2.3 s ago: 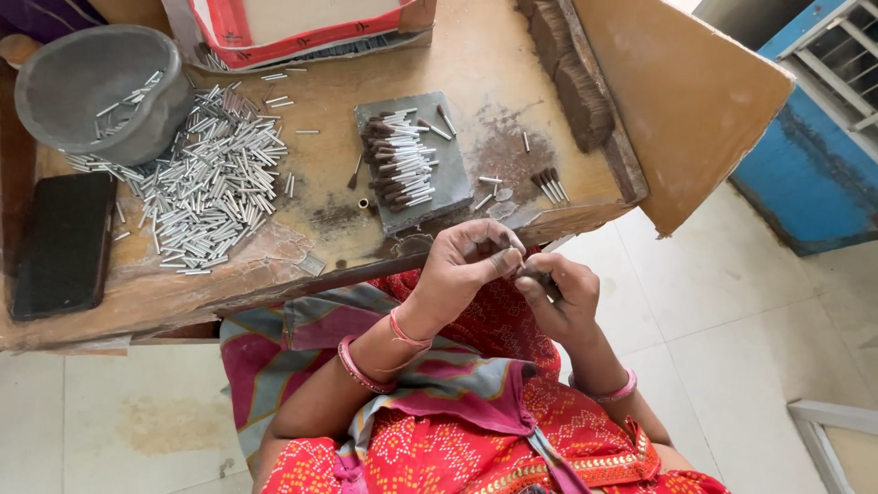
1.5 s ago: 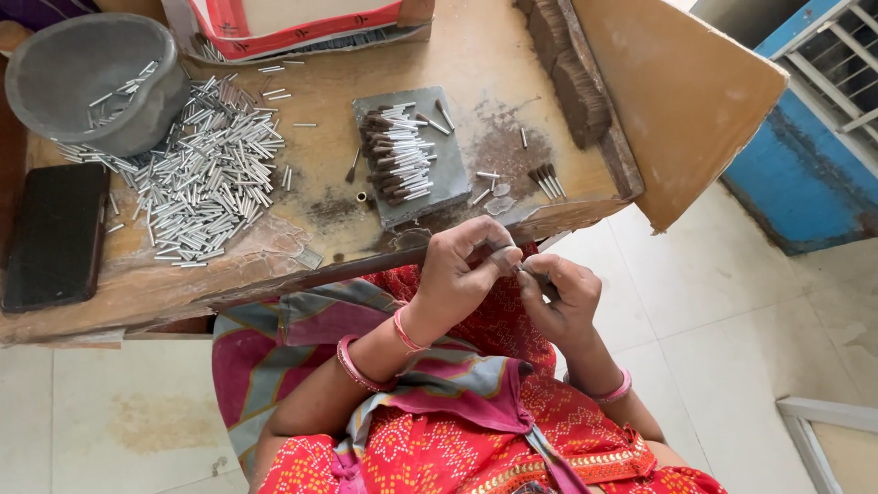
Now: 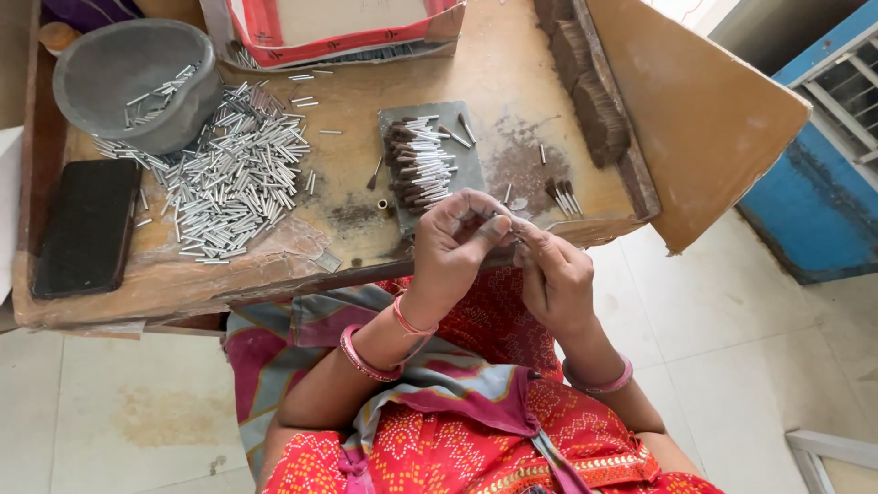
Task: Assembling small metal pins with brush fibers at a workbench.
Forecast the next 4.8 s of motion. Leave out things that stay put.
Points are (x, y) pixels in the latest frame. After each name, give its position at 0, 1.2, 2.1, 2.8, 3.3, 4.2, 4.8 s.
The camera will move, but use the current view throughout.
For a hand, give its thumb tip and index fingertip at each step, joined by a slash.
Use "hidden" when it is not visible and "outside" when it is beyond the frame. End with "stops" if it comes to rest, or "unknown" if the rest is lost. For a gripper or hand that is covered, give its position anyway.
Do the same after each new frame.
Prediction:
thin black rod tool: hidden (552, 287) hidden (556, 292) (560, 293) (625, 191) (540, 244)
left hand: (503, 220)/(502, 218) (516, 258)/(519, 253) (522, 267)/(522, 266) (528, 266)/(522, 261) (532, 274)/(526, 267) (492, 234)/(485, 230) (498, 261)/(504, 248)
right hand: (526, 245)/(516, 216) (526, 270)/(533, 268) (523, 283)/(534, 280) (534, 281)/(536, 281) (535, 282)/(540, 279) (551, 158)/(561, 162) (526, 260)/(521, 234)

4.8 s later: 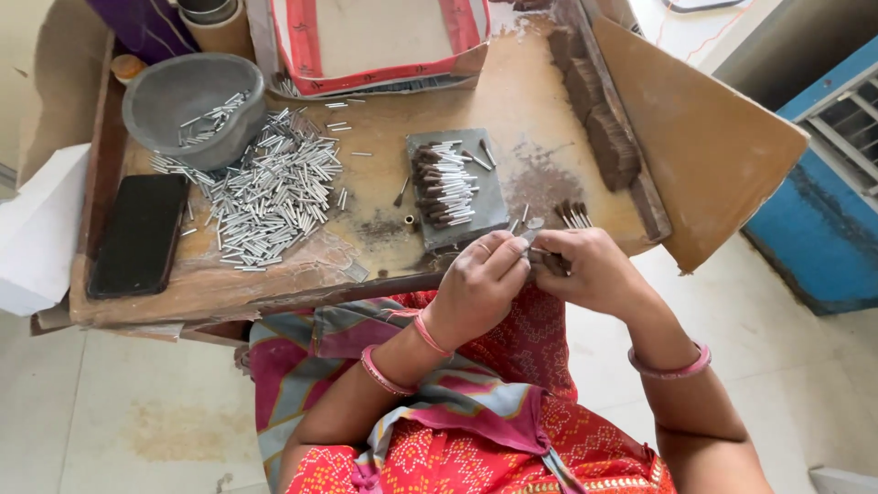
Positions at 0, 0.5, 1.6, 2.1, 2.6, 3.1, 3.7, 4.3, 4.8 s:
thin black rod tool: (554, 259) hidden (571, 297) (565, 292) (566, 300) (567, 307) hidden hidden hidden
small silver metal tube: (525, 213) (525, 213) (525, 213) (525, 213) (525, 213) (525, 213) (525, 215) (534, 264) (518, 244)
left hand: (515, 273)/(521, 261) (511, 247)/(511, 245) (540, 278)/(544, 274) (538, 278)/(537, 268) (539, 275)/(538, 276) (541, 275)/(533, 269) (501, 250)/(499, 244) (516, 263)/(533, 245) (518, 252)/(514, 248)
right hand: (541, 275)/(536, 250) (549, 278)/(538, 262) (547, 287)/(554, 282) (546, 285)/(549, 281) (541, 299)/(548, 295) (543, 293)/(551, 286) (528, 213)/(538, 207) (547, 271)/(529, 258) (535, 272)/(535, 236)

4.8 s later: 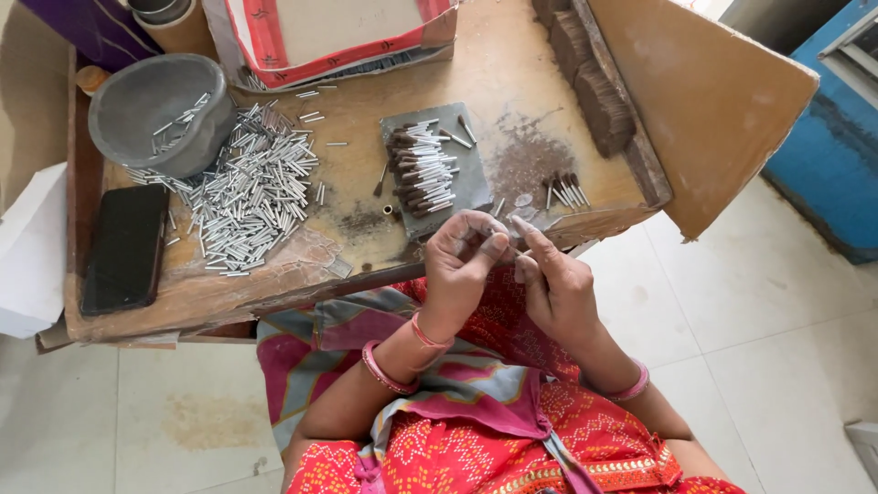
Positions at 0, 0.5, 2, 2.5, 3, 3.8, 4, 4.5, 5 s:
small silver metal tube: (502, 228) hidden (531, 272) (531, 274) hidden hidden hidden hidden hidden
small silver metal tube: (498, 207) (498, 207) (498, 207) (498, 207) (498, 207) (526, 247) (506, 244) (518, 255) (529, 267)
left hand: (504, 235)/(500, 231) (518, 257)/(521, 251) (523, 261)/(517, 258) (523, 265)/(521, 261) (406, 206)/(401, 203) (496, 244)/(514, 228) (498, 238)/(498, 234) (508, 254)/(505, 249) (515, 263)/(514, 260)
right hand: (524, 255)/(520, 217) (533, 267)/(534, 258) (535, 278)/(540, 273) (535, 283)/(541, 276) (524, 210)/(520, 201) (537, 257)/(524, 239) (529, 268)/(513, 237) (530, 269)/(517, 234) (529, 273)/(537, 270)

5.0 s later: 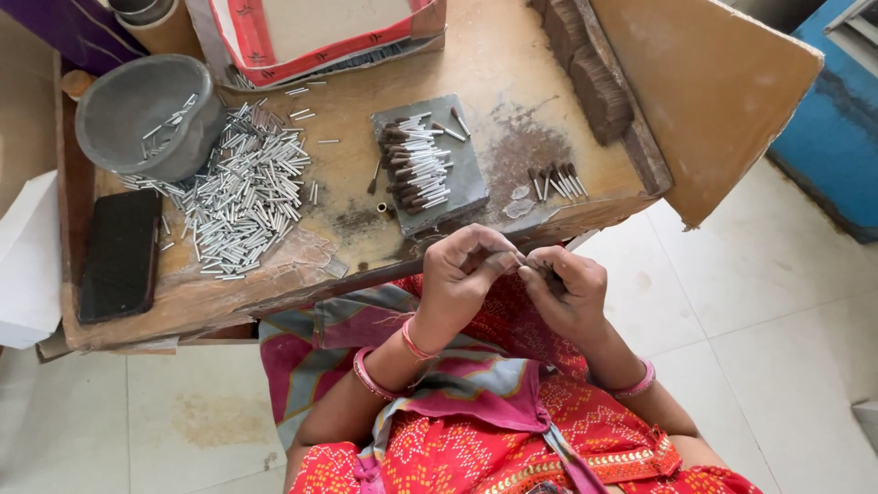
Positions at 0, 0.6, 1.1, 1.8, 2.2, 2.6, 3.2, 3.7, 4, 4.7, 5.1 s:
thin black rod tool: (549, 276) (547, 278) (546, 280) (575, 226) (566, 226) (491, 234) (479, 171) (470, 125) (466, 103) (471, 95) (530, 116)
small silver metal tube: (523, 259) (518, 268) (520, 264) (547, 196) hidden hidden hidden hidden hidden hidden hidden
thin brush tip with dark bristles: (375, 177) (375, 177) (375, 177) (364, 176) (359, 175) (481, 232) hidden hidden hidden hidden hidden
silver brush tip with brown bristles: (460, 121) (460, 121) (460, 121) (460, 121) (460, 121) (460, 121) (460, 121) (457, 118) (456, 117) (453, 114) (510, 134)
left hand: (509, 256)/(508, 252) (512, 263)/(509, 257) (513, 260)/(507, 255) (379, 176)/(381, 172) (345, 172)/(343, 172) (455, 240)/(467, 218) (439, 206)/(433, 186) (429, 199)/(412, 173) (425, 200)/(409, 176) stops
right hand: (523, 266)/(532, 262) (520, 281)/(525, 275) (525, 272)/(530, 268) (551, 209)/(559, 212) (548, 201)/(553, 191) (502, 232)/(501, 204) (532, 163)/(529, 154) (445, 129)/(445, 120) (463, 120)/(468, 110) (457, 118)/(479, 111) (528, 131)/(534, 126)

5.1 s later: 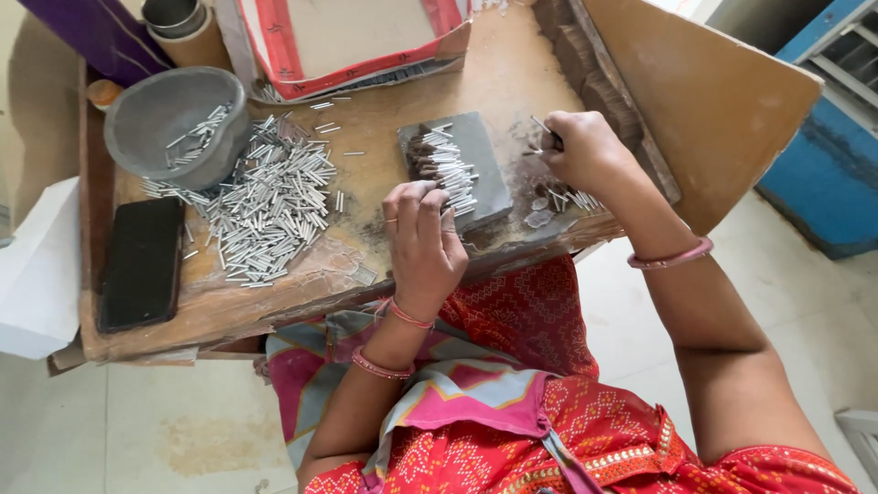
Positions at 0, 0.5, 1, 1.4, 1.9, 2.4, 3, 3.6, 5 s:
thin black rod tool: (553, 136) (604, 173) (585, 161) (568, 150) (577, 159) stops
small bunch of brush tips: (573, 198) (573, 198) (573, 198) (573, 198) (577, 198) (562, 202) (578, 198) (585, 196) (549, 199)
left hand: (450, 211)/(445, 192) (453, 211)/(451, 194) (456, 209)/(454, 197) (471, 214)/(473, 205) (538, 193)/(535, 187) (534, 207)/(538, 184) (558, 215)/(568, 174) (561, 166)/(577, 146) (475, 246)/(469, 232)
right hand: (546, 150)/(552, 146) (588, 189)/(596, 177) (547, 196)/(549, 178) (587, 148)/(571, 124) (574, 218)/(583, 189) (565, 202)/(570, 192) (570, 193)/(566, 176) (620, 160)/(598, 138) (567, 206)/(562, 193)

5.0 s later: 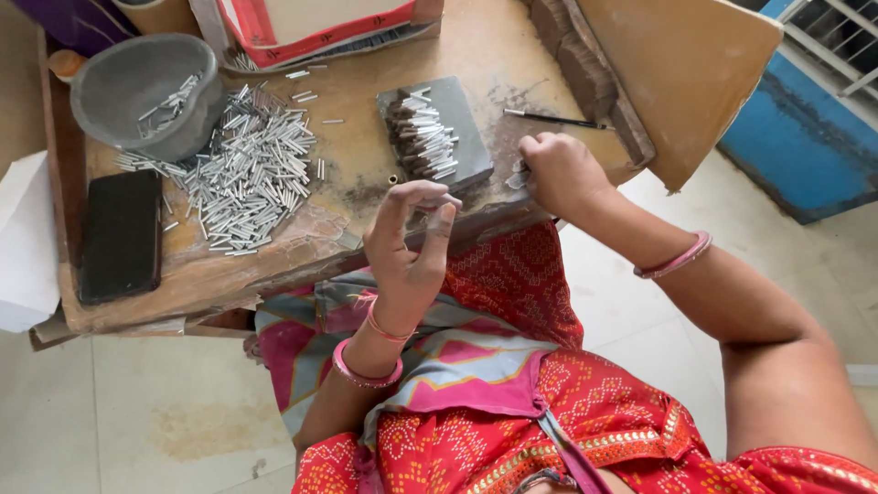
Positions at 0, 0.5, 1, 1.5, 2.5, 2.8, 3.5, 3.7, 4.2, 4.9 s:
red-edged cardboard lid: (329, 19) (329, 19) (329, 19) outside outside outside outside outside outside outside
small bunch of brush tips: (523, 165) (503, 166) (472, 184) (486, 168) hidden hidden hidden hidden hidden hidden
left hand: (447, 205)/(440, 191) (496, 248)/(491, 241) (471, 216)/(470, 214) (297, 70)/(254, 16) (62, 1)/outside outside outside outside outside (181, 26)/(176, 23)
right hand: (541, 172)/(535, 159) (499, 171)/(507, 156) (475, 180)/(485, 176) (485, 160)/(494, 156) (268, 37)/(278, 31) (231, 42)/(244, 42) (217, 52)/(237, 41) (212, 53)/(238, 37) (248, 30)/(228, 24) (406, 159)/(371, 95)

